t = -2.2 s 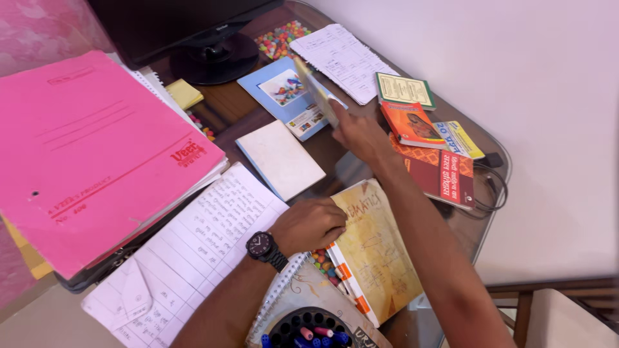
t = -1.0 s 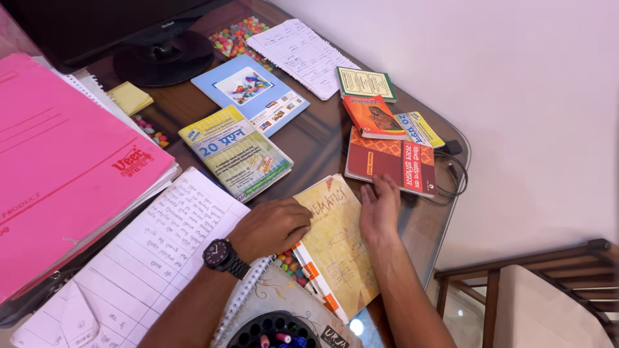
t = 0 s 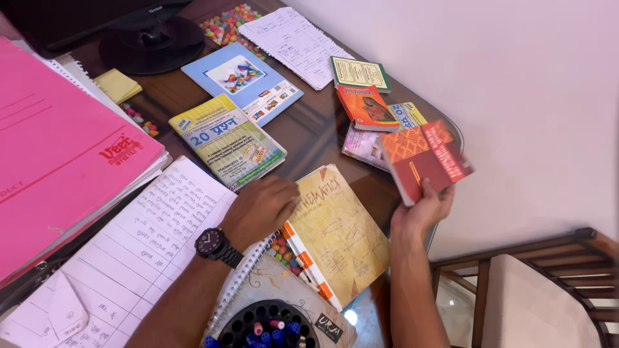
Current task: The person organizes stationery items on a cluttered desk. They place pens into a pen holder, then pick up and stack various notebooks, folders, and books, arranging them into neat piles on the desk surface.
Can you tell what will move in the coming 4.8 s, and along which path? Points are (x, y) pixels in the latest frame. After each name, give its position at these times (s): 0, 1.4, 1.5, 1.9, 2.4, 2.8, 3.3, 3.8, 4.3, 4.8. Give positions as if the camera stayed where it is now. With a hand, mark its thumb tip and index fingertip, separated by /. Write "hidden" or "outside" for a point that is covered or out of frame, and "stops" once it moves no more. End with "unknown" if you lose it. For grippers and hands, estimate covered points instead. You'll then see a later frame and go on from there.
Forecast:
maroon and orange Hindi book: (426, 160) (261, 148) (260, 148) (260, 146) (253, 146) (241, 142) (214, 136) (196, 133) (295, 186) (325, 228)
pink and blue pastel book: (366, 147) (380, 147) (379, 149) (375, 147) (369, 151) (392, 145) (329, 214) (342, 193) (379, 185) (379, 185)
left hand: (295, 202)/(293, 199) (241, 156)/(223, 133) (240, 156)/(223, 131) (240, 155)/(225, 134) (231, 155)/(222, 139) (221, 155)/(204, 137) (197, 157)/(170, 143) (197, 156)/(162, 146) (289, 192)/(271, 153) (273, 185)/(267, 167)
right hand: (427, 180)/(444, 168) (394, 163)/(414, 159) (385, 170)/(410, 159) (419, 160)/(420, 158) (387, 166)/(429, 155) (418, 182)/(464, 175) (373, 252)/(358, 236) (342, 234)/(337, 196) (388, 178)/(365, 160) (361, 215)/(364, 193)

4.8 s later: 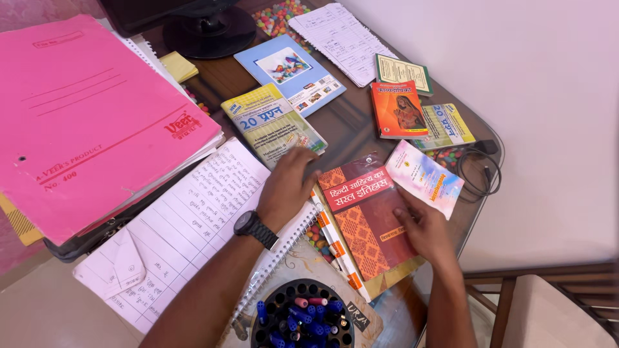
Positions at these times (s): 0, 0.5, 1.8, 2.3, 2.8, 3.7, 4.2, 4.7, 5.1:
yellow '20 Prashn' booklet: (273, 128) (273, 128) (274, 121) (389, 94) (369, 219) (357, 224) stops
maroon and orange Hindi book: (369, 217) (360, 225) (337, 249) (337, 249) (337, 249) (337, 249) (337, 249) (337, 249) hidden
pink and blue pastel book: (424, 179) (424, 179) (424, 179) (424, 179) (424, 179) (424, 179) (422, 183) (463, 187) (379, 237)
left hand: (318, 173)/(314, 156) (316, 186)/(315, 185) (291, 149)/(281, 135) (298, 147)/(291, 137) (315, 184)/(321, 148) (312, 189)/(318, 164) (305, 187)/(317, 167) (307, 187)/(316, 171) (314, 195)/(317, 176)
right hand: (397, 212)/(401, 190) (387, 220)/(390, 199) (312, 137)/(315, 127) (428, 135)/(429, 120) (403, 242)/(413, 218) (423, 200)/(437, 182) (432, 207)/(456, 176) (506, 177)/(526, 158) (372, 197)/(355, 183)

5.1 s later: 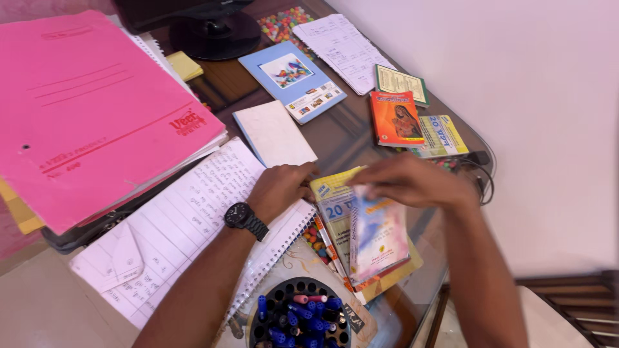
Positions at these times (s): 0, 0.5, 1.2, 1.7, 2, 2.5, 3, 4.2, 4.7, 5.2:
pink and blue pastel book: (379, 232) (345, 209) (358, 208) (354, 205) (387, 218) (387, 218) (387, 218) (387, 218) (387, 218) (365, 215)
yellow '20 Prashn' booklet: (438, 136) (438, 136) (438, 136) (438, 136) (438, 136) (438, 136) (439, 136) (401, 193) (341, 201) (310, 128)
left hand: (313, 193)/(316, 175) (309, 189)/(318, 173) (311, 186)/(322, 176) (308, 186)/(319, 178) (312, 184)/(311, 163) (301, 168)/(298, 140) (309, 177)/(307, 149) (320, 180)/(329, 193) (323, 197)/(322, 177) (286, 141)/(278, 125)
right hand: (370, 197)/(354, 182) (333, 240)/(325, 215) (337, 266)/(335, 232) (338, 272)/(333, 232) (331, 201)/(328, 173) (308, 167)/(309, 150) (403, 155)/(434, 139) (483, 158)/(473, 155) (345, 268)/(337, 238) (337, 256)/(361, 210)

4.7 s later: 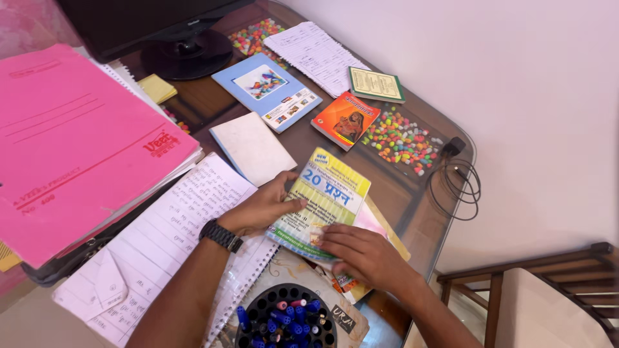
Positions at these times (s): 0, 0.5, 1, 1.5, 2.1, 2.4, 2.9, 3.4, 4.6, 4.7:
pink and blue pastel book: (369, 222) (337, 216) (375, 183) (390, 192) (390, 192) (390, 192) (386, 192) (384, 195) (342, 210) (342, 210)
yellow '20 Prashn' booklet: (319, 205) (281, 137) (291, 162) (323, 173) (337, 217) (340, 215) (356, 256) stops
left hand: (304, 203)/(303, 183) (262, 152)/(254, 136) (276, 168)/(269, 152) (309, 189)/(295, 165) (308, 194)/(301, 179) (305, 198)/(300, 179) (305, 202)/(298, 172) (304, 205)/(299, 177) (297, 198)/(301, 175) (296, 194)/(300, 173)
right hand: (330, 270)/(319, 242) (323, 260)/(342, 211) (398, 197)/(411, 152) (388, 203)/(377, 187) (378, 232)/(378, 215) (378, 227)/(378, 213) (395, 237)/(381, 204) (390, 238)/(386, 202) (350, 262)/(335, 247) (352, 264)/(335, 250)

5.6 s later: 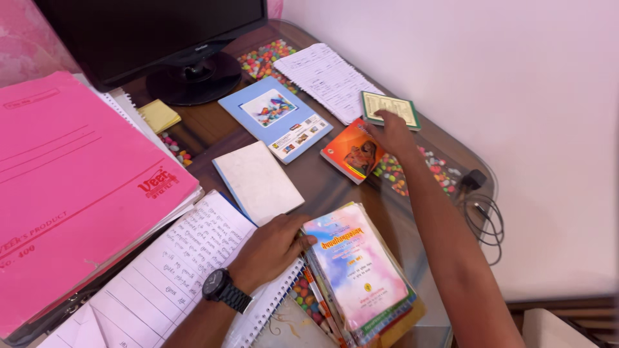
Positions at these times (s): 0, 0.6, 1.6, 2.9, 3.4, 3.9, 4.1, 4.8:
small orange book: (354, 151) (344, 169) (327, 220) (327, 220) (358, 176) (352, 173) (355, 173) (424, 214)
green book with pink flowers: (390, 109) (405, 145) (405, 212) (347, 236) (313, 196) (315, 194) (316, 194) (295, 188)
left hand: (315, 238)/(308, 224) (314, 238)/(308, 223) (313, 241)/(308, 219) (303, 216)/(308, 199) (266, 190)/(274, 173) (267, 190)/(274, 174) (267, 189)/(275, 175) (250, 186)/(257, 170)
right hand: (366, 128)/(377, 113) (365, 150)/(378, 148) (400, 230)/(442, 200) (394, 261)/(381, 255) (365, 187)/(375, 170) (365, 190)/(377, 169) (364, 194)/(368, 181) (470, 180)/(483, 172)

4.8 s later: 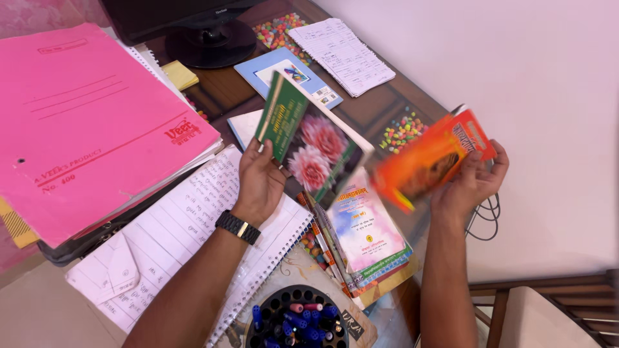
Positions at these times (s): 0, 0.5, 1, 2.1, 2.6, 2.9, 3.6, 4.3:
small orange book: (432, 159) (371, 209) (354, 215) (339, 236) stops
green book with pink flowers: (311, 141) (312, 139) (316, 139) (358, 182) (358, 207) (358, 210) (352, 218) (352, 218)
white notebook with blue spine: (246, 128) (246, 128) (246, 128) (246, 128) (246, 128) (246, 128) (246, 128) (270, 128)
left hand: (267, 140)/(275, 126) (267, 139)/(275, 127) (270, 138)/(278, 126) (326, 179)/(313, 146) (319, 191)/(319, 165) (314, 183)/(320, 168) (270, 136)/(265, 131) (268, 132)/(270, 131)
right hand: (472, 150)/(485, 144) (368, 164)/(371, 147) (350, 215)/(360, 187) (399, 203)/(406, 187) (395, 212)/(398, 211) (392, 217)/(397, 219) (303, 154)/(305, 145) (289, 142)/(293, 131)

